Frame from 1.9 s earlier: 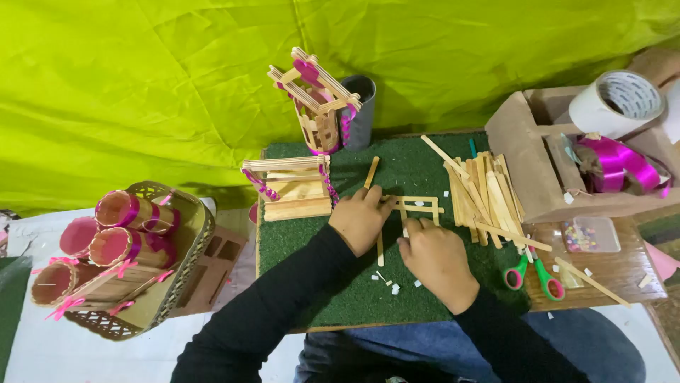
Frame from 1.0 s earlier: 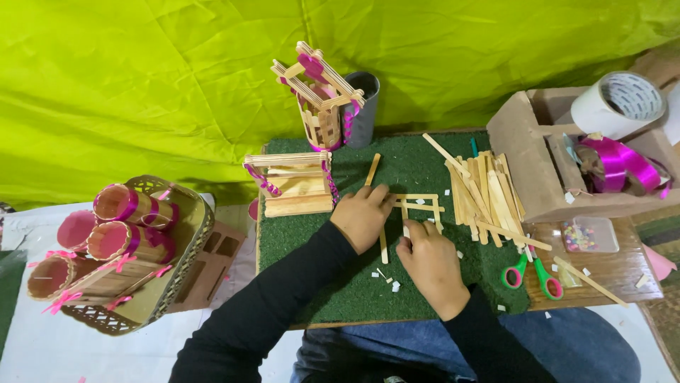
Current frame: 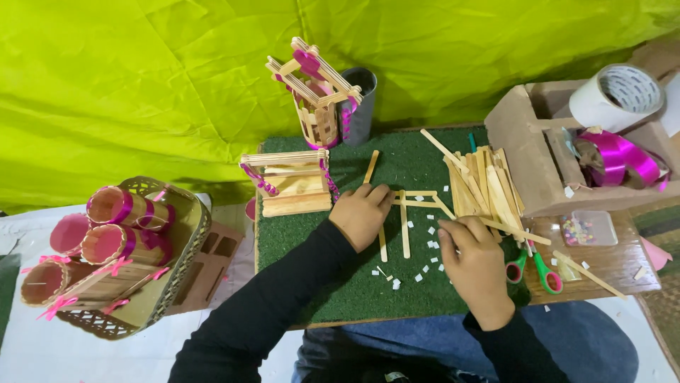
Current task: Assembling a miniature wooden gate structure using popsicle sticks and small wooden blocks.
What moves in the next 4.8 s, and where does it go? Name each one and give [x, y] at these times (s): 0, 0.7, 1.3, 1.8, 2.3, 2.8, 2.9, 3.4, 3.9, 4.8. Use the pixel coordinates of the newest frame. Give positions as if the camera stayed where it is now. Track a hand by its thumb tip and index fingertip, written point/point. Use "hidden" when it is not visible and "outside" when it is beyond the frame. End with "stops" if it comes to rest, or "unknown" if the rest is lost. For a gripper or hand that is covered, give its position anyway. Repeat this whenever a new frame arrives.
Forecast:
right hand: [441, 230]/[441, 220] [462, 232]/[467, 216] [463, 216]/[462, 210] [449, 228]/[445, 218] [445, 232]/[441, 215] [433, 228]/[433, 213] [439, 226]/[436, 211] [445, 216]/[440, 203] [436, 223]/[432, 190] [450, 214]/[436, 192]

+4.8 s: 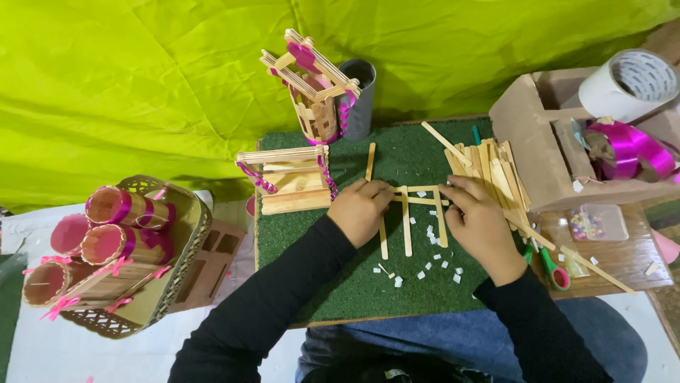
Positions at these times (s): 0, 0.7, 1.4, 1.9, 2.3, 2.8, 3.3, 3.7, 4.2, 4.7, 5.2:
left hand: [390, 204]/[394, 194] [396, 206]/[408, 198] [396, 206]/[410, 196] [398, 210]/[410, 199] [397, 211]/[406, 200] [397, 209]/[406, 199] [399, 207]/[405, 197] [399, 211]/[406, 202] [401, 210]/[411, 198] [399, 208]/[411, 198] [389, 195]/[404, 179]
right hand: [453, 211]/[439, 189] [446, 208]/[436, 198] [446, 202]/[433, 193] [439, 209]/[431, 197] [404, 239]/[407, 229] [410, 241]/[409, 235] [426, 224]/[418, 216] [449, 202]/[440, 194] [447, 200]/[443, 190] [436, 206]/[442, 190] [434, 208]/[440, 192]

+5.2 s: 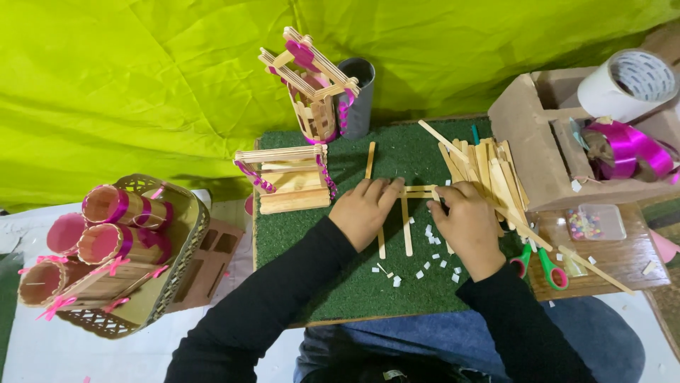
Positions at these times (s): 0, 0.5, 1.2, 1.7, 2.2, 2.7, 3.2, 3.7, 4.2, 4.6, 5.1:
popsicle stick gate frame: [405, 205] [403, 206] [403, 206] [403, 207] [402, 206] [402, 207] [403, 208] [404, 208] [403, 207] [412, 202] [416, 197]
left hand: [387, 193]/[401, 177] [376, 216]/[370, 196] [375, 220]/[377, 195] [375, 222]/[363, 190] [374, 222]/[365, 192] [373, 224]/[366, 193] [375, 223]/[367, 192] [373, 224]/[367, 193] [385, 220]/[396, 194] [410, 202]/[416, 194] [417, 209]/[422, 201]

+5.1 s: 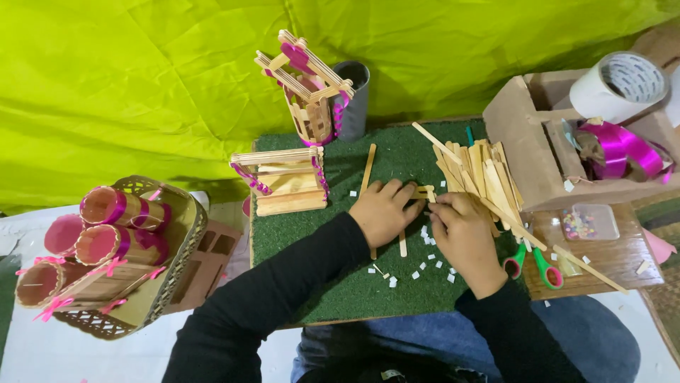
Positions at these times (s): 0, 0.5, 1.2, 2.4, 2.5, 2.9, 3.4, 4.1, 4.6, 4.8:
popsicle stick gate frame: [412, 199] [413, 199] [414, 198] [415, 199] [415, 198] [416, 198] [413, 199] [401, 206] [397, 208] [396, 209]
left hand: [413, 210]/[418, 202] [411, 205]/[416, 201] [411, 208]/[422, 202] [412, 203]/[417, 197] [412, 203]/[416, 197] [410, 206]/[412, 201] [411, 204]/[417, 196] [389, 200]/[393, 185] [367, 241]/[368, 212] [366, 243]/[365, 212]
right hand: [432, 213]/[429, 203] [429, 217]/[427, 205] [432, 216]/[429, 208] [430, 217]/[426, 208] [429, 217]/[426, 208] [428, 217]/[426, 210] [431, 221]/[429, 214] [433, 225]/[431, 217] [431, 223]/[424, 216] [431, 223]/[425, 217]

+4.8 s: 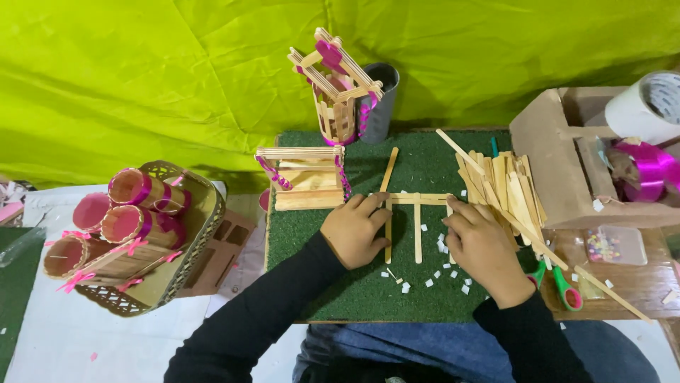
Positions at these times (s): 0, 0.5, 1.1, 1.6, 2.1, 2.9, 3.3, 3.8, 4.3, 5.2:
single popsicle stick: [388, 172] [388, 172] [388, 172] [388, 172] [388, 172] [389, 174] [391, 172] [397, 160] [436, 232] [458, 206]
left hand: [386, 244]/[387, 212] [385, 245]/[389, 212] [387, 240]/[388, 208] [390, 233]/[392, 206] [399, 228]/[407, 209] [379, 215]/[380, 204] [382, 202]/[380, 197] [379, 180]/[382, 182] [413, 240]/[412, 230] [399, 230]/[396, 201]
right hand: [453, 230]/[447, 223] [453, 233]/[449, 224] [455, 228]/[453, 221] [530, 223]/[528, 214] [503, 220]/[509, 213] [515, 218]/[521, 221] [504, 212]/[516, 212] [492, 218]/[505, 204] [462, 228]/[447, 209] [457, 213]/[465, 204]

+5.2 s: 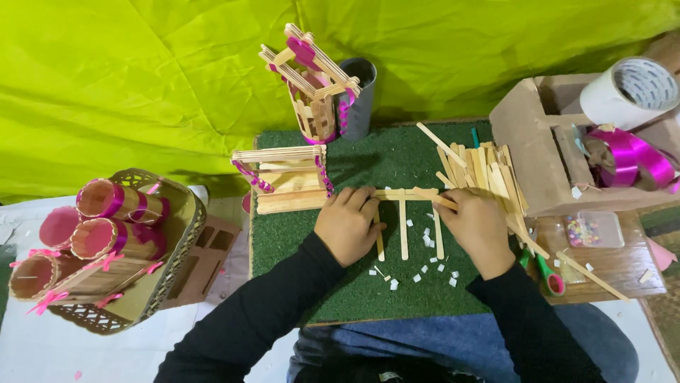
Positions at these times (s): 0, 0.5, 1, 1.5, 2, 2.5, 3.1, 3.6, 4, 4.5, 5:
single popsicle stick: [439, 199] [438, 199] [439, 196] [437, 200] [437, 200] [438, 200] [439, 201] [436, 202] [421, 221] [403, 261] [404, 264]
right hand: [437, 206]/[445, 197] [434, 206]/[445, 199] [434, 208]/[445, 196] [431, 209]/[442, 199] [432, 209]/[441, 202] [431, 211]/[439, 202] [432, 209]/[438, 202] [429, 211]/[438, 198] [418, 226]/[421, 214] [401, 251]/[399, 242] [404, 252]/[402, 246]

